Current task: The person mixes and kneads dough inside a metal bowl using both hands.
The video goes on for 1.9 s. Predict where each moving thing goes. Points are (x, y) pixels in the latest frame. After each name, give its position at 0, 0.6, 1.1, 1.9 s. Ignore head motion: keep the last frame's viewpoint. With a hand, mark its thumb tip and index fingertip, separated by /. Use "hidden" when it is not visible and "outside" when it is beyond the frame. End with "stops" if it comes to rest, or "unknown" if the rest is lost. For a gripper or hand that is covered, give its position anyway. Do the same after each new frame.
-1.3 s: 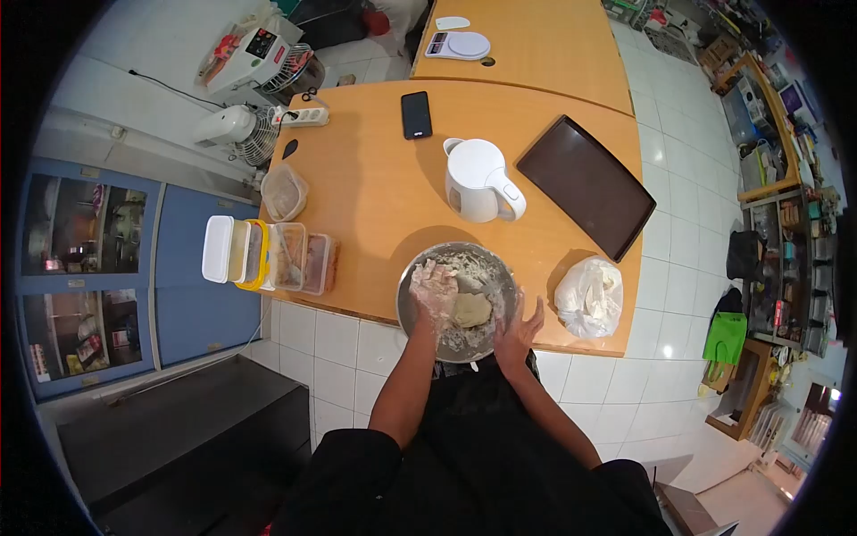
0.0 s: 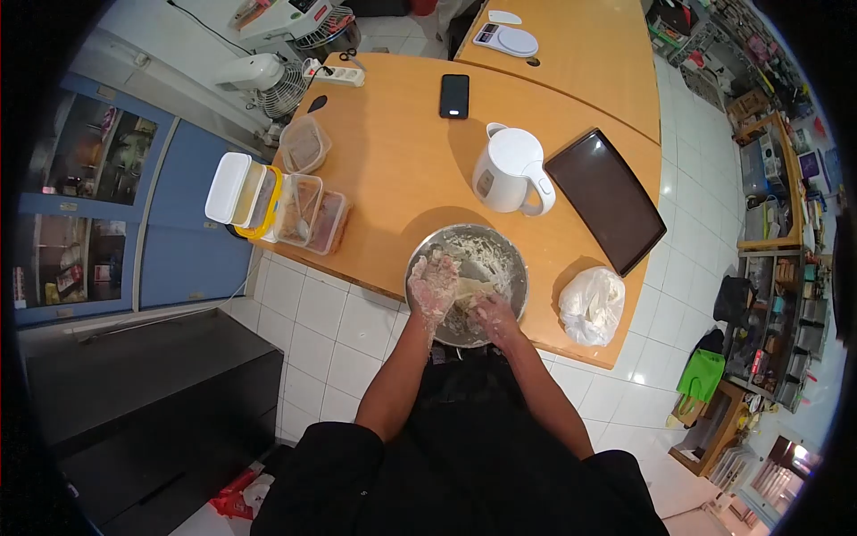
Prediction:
left hand: (423, 258)/(435, 253) (444, 263)/(456, 261) (449, 264)/(462, 259) (462, 293)/(467, 276)
right hand: (478, 298)/(477, 292) (479, 292)/(478, 290) (470, 297)/(475, 289) (489, 281)/(482, 284)

